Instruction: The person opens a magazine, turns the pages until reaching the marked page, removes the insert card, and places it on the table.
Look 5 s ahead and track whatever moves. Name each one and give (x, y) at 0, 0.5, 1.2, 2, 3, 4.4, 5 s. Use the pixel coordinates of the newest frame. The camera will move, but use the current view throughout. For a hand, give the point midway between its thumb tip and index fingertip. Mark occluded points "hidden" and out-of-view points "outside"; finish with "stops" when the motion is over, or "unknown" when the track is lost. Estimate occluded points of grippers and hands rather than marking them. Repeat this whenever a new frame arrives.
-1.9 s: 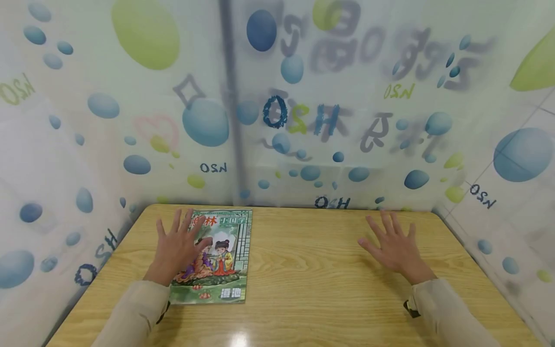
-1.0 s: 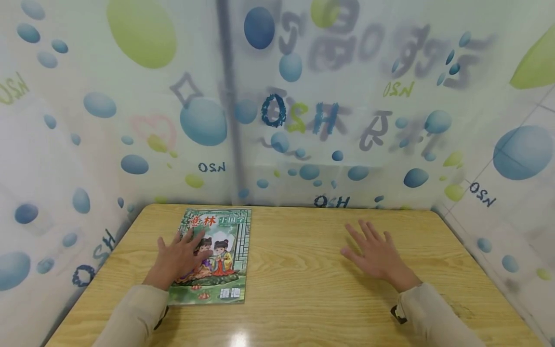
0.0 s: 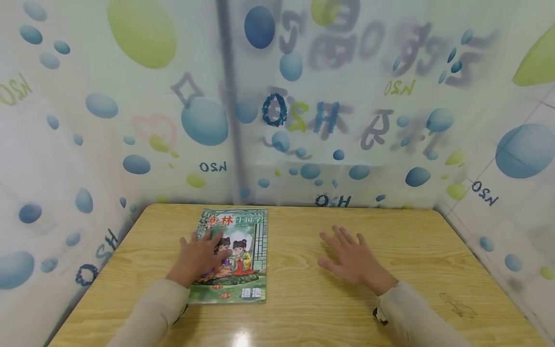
green illustrated magazine: (231, 254) (247, 255) (262, 257) (271, 258) (287, 259) (294, 259) (295, 260)
left hand: (222, 242) (236, 242) (253, 245) (262, 247) (270, 258) (283, 269) (297, 293)

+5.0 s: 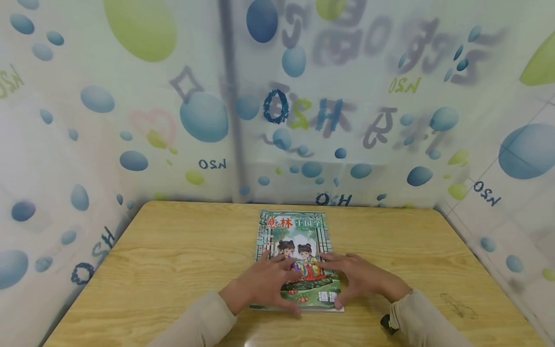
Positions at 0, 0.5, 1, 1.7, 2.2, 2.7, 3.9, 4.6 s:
green illustrated magazine: (296, 259) (296, 260) (296, 260) (295, 260) (295, 260) (293, 259) (266, 256) (264, 257)
left hand: (298, 293) (297, 294) (298, 290) (300, 278) (287, 264) (277, 250) (262, 258) (258, 258)
right hand: (319, 283) (320, 282) (321, 280) (329, 262) (319, 283) stops

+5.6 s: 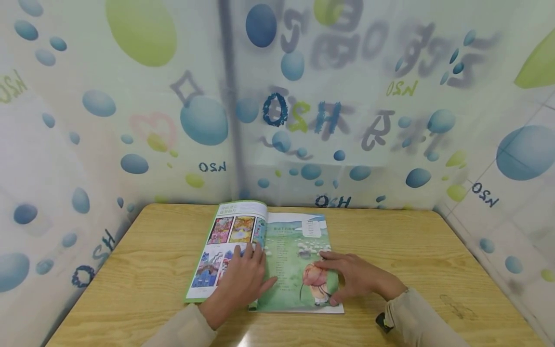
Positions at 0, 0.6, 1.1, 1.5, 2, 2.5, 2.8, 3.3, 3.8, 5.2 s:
left hand: (265, 266) (271, 280) (269, 279) (271, 269) (279, 268) (274, 273) (273, 274) (267, 269) (262, 269) (258, 266)
right hand: (317, 282) (315, 276) (320, 260) (331, 249) (320, 277) (320, 286) (320, 286) unknown

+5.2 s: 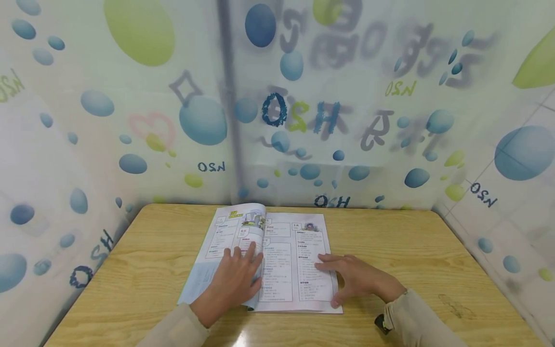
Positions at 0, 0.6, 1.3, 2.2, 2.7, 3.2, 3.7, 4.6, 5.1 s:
left hand: (257, 266) (265, 276) (265, 278) (277, 263) (273, 269) (272, 274) (266, 272) (260, 269) (260, 267)
right hand: (318, 285) (313, 280) (313, 276) (325, 264) (318, 286) (318, 286) unknown

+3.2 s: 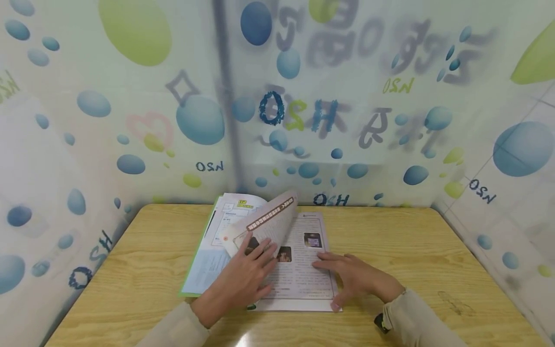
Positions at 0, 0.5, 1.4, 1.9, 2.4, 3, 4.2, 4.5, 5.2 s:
left hand: (271, 273) (265, 271) (259, 269) (259, 267) (259, 266) (265, 269) (272, 273) (280, 267) (280, 273)

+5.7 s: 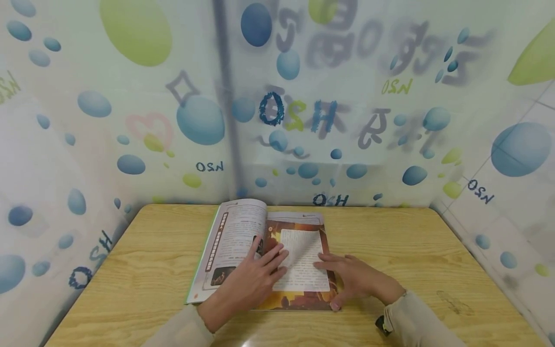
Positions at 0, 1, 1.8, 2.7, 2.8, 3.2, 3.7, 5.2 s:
left hand: (276, 276) (267, 271) (260, 269) (256, 268) (256, 267) (269, 275) (270, 282) (279, 266)
right hand: (317, 284) (317, 285) (317, 285) (315, 283) (315, 282) (312, 279) (311, 276) (319, 270)

